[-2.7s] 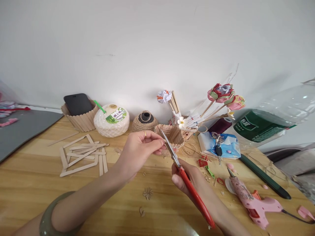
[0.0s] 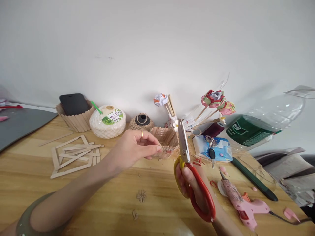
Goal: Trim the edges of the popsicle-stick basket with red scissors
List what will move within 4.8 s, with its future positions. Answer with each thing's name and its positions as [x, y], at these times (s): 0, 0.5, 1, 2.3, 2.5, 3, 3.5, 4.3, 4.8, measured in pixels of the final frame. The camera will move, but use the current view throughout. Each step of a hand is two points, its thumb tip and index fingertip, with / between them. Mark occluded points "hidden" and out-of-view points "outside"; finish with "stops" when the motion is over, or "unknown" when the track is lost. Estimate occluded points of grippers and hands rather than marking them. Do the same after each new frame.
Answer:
red and yellow handled scissors: [189, 168] [191, 167] hidden hidden [197, 164] [204, 162] [201, 164] [190, 167] [192, 173]
tiny wooden stick sliver: [163, 149] [136, 182] [131, 176] [137, 178] [139, 176] hidden hidden hidden hidden
small popsicle stick piece: hidden hidden hidden hidden hidden hidden hidden [171, 167] [175, 174]
left hand: [161, 147]/[161, 148] [133, 180]/[136, 184] [125, 178]/[130, 179] [130, 179]/[136, 185] [125, 179]/[133, 186] [152, 165]/[155, 167] [160, 165]/[162, 170] [168, 166]/[169, 169] [169, 178]/[178, 181]

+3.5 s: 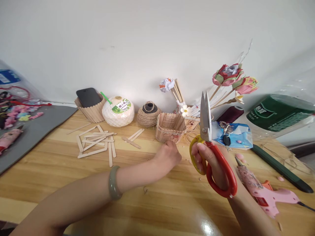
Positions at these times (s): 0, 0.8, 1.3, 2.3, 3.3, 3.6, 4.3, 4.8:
red and yellow handled scissors: [210, 146] [198, 150] [200, 155] [198, 153] [196, 158] [193, 161] [197, 156] [196, 155]
small popsicle stick piece: hidden [177, 149] [181, 156] [178, 155] [184, 159] [181, 156] [181, 152] [172, 136]
left hand: [169, 151]/[171, 156] [174, 149]/[176, 151] [175, 159]/[184, 161] [177, 154]/[176, 155] [184, 158]/[181, 157] [181, 155]/[180, 157] [179, 150]/[178, 151] [171, 134]/[170, 131]
right hand: [195, 143]/[196, 159] [180, 153]/[183, 161] [180, 160]/[182, 163] [184, 162]/[183, 163] [180, 164]/[186, 165] [179, 163]/[186, 167] [178, 160]/[184, 163] [182, 153]/[189, 157]

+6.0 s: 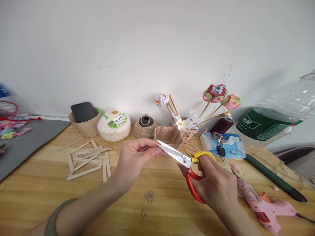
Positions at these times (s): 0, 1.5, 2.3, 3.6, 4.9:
red and yellow handled scissors: [192, 164] [192, 162] [194, 168] [192, 169] [186, 180]
small popsicle stick piece: [163, 149] [161, 147] [165, 149] [176, 172] [163, 146]
left hand: [162, 148]/[161, 145] [161, 146]/[159, 144] [164, 149]/[159, 147] [176, 170]/[175, 172] [161, 145]/[159, 146]
right hand: [188, 164]/[197, 170] [185, 162]/[199, 168] [178, 166]/[190, 174] [174, 174]/[179, 179] [171, 184]/[171, 184]

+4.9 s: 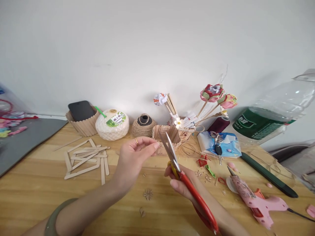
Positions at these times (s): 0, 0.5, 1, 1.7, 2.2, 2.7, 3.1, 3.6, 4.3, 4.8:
red and yellow handled scissors: [183, 177] [179, 178] [180, 178] [181, 179] [181, 179] [181, 179] [181, 178] [180, 178] [180, 179] [186, 168]
left hand: [159, 143]/[157, 144] [160, 147]/[159, 149] stops
right hand: [168, 181]/[169, 181] [162, 181]/[167, 181] [165, 182]/[171, 183] [168, 183]/[173, 185] [168, 181]/[177, 186] [167, 179]/[178, 186] [163, 178]/[178, 185] [164, 177]/[178, 185] [164, 179]/[182, 186] [175, 168]/[186, 181]

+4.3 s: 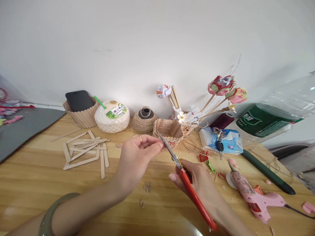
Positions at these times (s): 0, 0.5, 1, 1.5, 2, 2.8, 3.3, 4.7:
red and yellow handled scissors: [183, 174] [191, 163] [192, 164] [196, 173] [196, 177] [190, 173] stops
small popsicle stick piece: [163, 144] [166, 141] [137, 172] [142, 169] [142, 170] [145, 174] [141, 171] [142, 173]
left hand: [164, 142]/[163, 144] [166, 140]/[165, 142] [137, 171]/[137, 171] [140, 169]/[144, 170] [141, 171]/[142, 170] [142, 169]/[144, 175] [136, 170]/[138, 174] [136, 172]/[139, 175]
right hand: [166, 173]/[185, 181] [179, 163]/[189, 176] [182, 162]/[189, 177] [181, 175]/[194, 181] [198, 183]/[200, 180] [146, 173]/[145, 179] [151, 173]/[147, 176] [147, 177]/[144, 179]

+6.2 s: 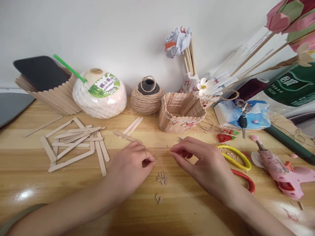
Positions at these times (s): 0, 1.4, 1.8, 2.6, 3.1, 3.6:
left hand: [149, 159]/[153, 164] [151, 157]/[153, 162] [147, 154]/[151, 158] [148, 153]/[151, 156] [112, 117]/[118, 118] [128, 138]/[133, 138]
right hand: [175, 151]/[171, 156] [165, 156]/[155, 155] [166, 159]/[159, 161] [169, 156]/[161, 157] [234, 150]/[222, 143] [234, 171]/[225, 154]

